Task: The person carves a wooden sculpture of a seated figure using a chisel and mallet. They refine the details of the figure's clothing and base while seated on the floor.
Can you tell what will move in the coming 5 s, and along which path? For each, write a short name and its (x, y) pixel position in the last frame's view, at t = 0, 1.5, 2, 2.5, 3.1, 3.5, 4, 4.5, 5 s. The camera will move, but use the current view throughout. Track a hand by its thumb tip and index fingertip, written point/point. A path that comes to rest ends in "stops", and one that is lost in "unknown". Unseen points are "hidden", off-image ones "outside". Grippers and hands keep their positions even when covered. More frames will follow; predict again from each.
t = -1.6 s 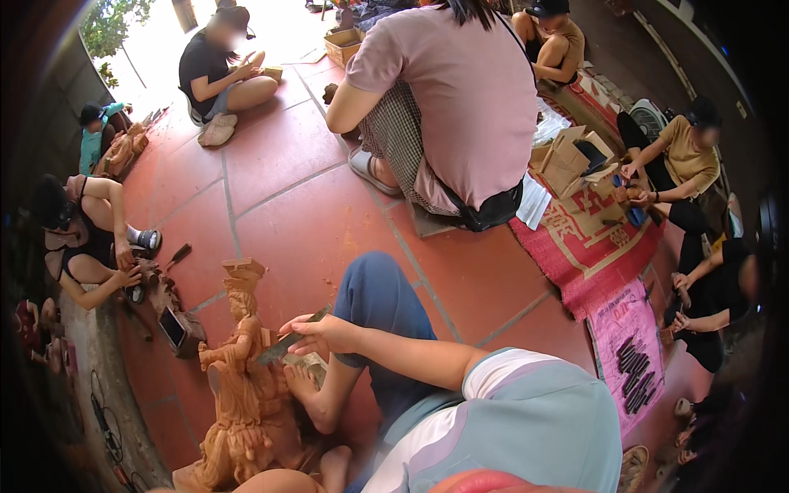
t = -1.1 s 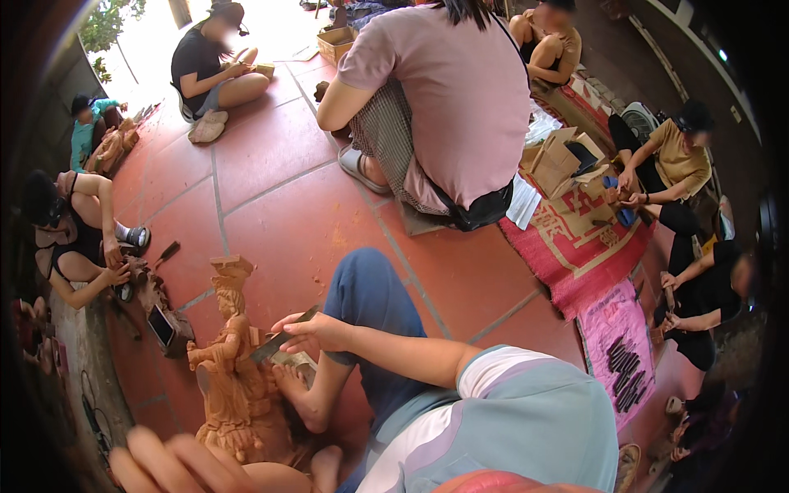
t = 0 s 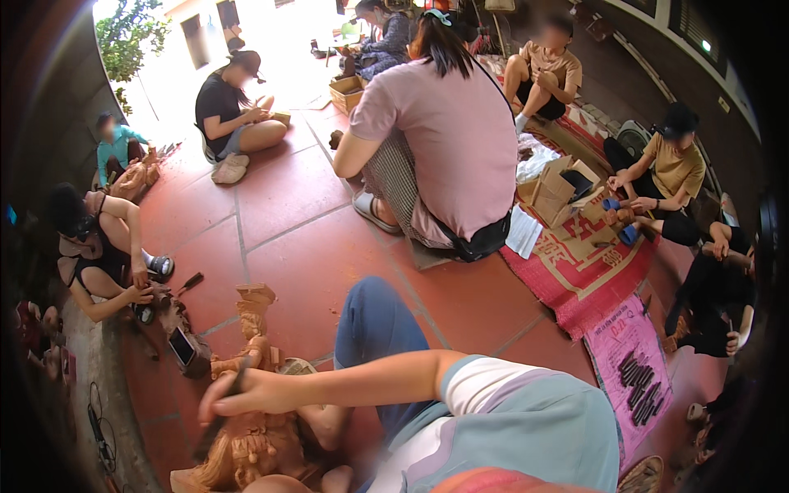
flat metal chisel blade: (223, 407) (317, 341) (296, 362) (278, 420) (274, 449) (272, 425) (260, 430) (291, 384) (269, 425)
right hand: (219, 410)/(206, 413) (316, 331)/(306, 336) (302, 358)/(293, 356) (288, 416)/(280, 419) (286, 445)/(278, 449) (280, 425)/(282, 429) (265, 417)/(268, 417) (297, 379)/(300, 379) (273, 422)/(279, 423)

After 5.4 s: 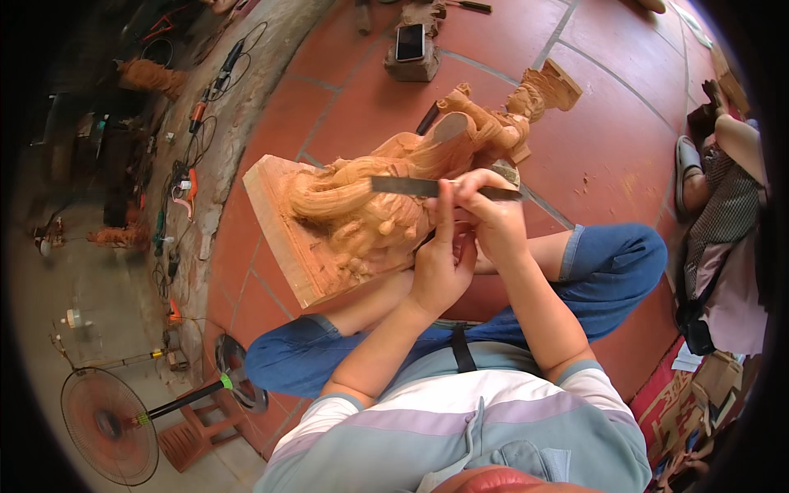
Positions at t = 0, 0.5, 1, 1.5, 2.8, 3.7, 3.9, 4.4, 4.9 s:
flat metal chisel blade: (445, 190) (458, 177) (438, 200) (453, 198) (460, 189) (443, 192) (444, 198) (403, 227) (428, 220)
left hand: (463, 238)/(434, 182) (472, 233)/(445, 171) (464, 239)/(434, 190) (463, 241)/(440, 194) (471, 239)/(437, 182) (474, 234)/(439, 186) (473, 236)/(441, 189) (457, 255)/(421, 216) (464, 261)/(423, 217)
right hand: (456, 190)/(462, 194) (466, 175)/(472, 182) (456, 205)/(463, 212) (462, 208)/(465, 212) (461, 194)/(462, 198) (460, 201)/(463, 208) (463, 204)/(467, 214) (419, 239)/(414, 243) (430, 237)/(431, 243)

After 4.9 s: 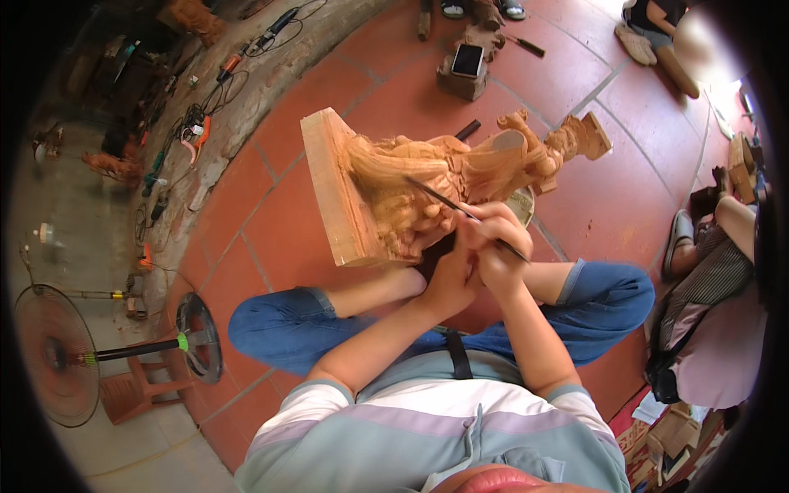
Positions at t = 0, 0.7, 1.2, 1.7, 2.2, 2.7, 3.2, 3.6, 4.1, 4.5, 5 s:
flat metal chisel blade: (466, 217) (471, 217) (449, 211) (446, 185) (474, 176) (512, 162) (486, 164) (492, 174) (501, 190) (501, 209) (459, 228)
left hand: (481, 266)/(457, 214) (481, 264)/(455, 211) (481, 260)/(452, 200) (477, 236)/(429, 178) (501, 237)/(473, 178) (508, 220)/(492, 154) (510, 222)/(479, 160) (504, 225)/(475, 164) (494, 231)/(484, 172) (491, 252)/(486, 193) (477, 262)/(481, 225)
right hand: (470, 230)/(472, 235) (466, 231)/(469, 245) (470, 224)/(471, 234) (453, 182)/(451, 177) (485, 172)/(486, 169) (510, 155)/(510, 154) (495, 156)/(495, 155) (496, 168)/(497, 167) (502, 185)/(501, 183) (510, 211)/(512, 209) (465, 223)/(483, 229)

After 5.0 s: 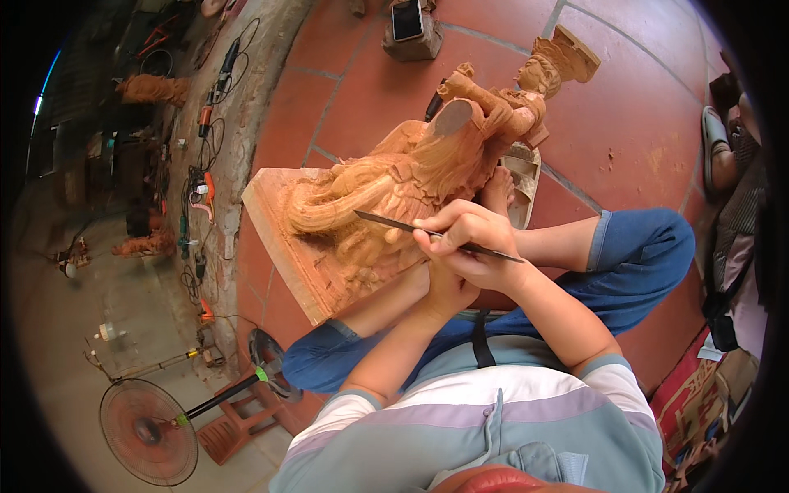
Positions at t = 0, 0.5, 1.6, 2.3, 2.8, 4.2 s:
flat metal chisel blade: (436, 235) (470, 196) (393, 171) (379, 149) (439, 111) (548, 185)
left hand: (478, 254)/(466, 218) (482, 236)/(443, 188) (470, 209)/(380, 173) (452, 210)/(358, 184) (480, 194)/(403, 147) (505, 259)/(474, 201)
right hand: (431, 238)/(452, 240) (467, 205)/(470, 206) (396, 166)/(397, 160) (355, 168)/(360, 160) (407, 129)/(417, 132) (520, 183)/(518, 176)

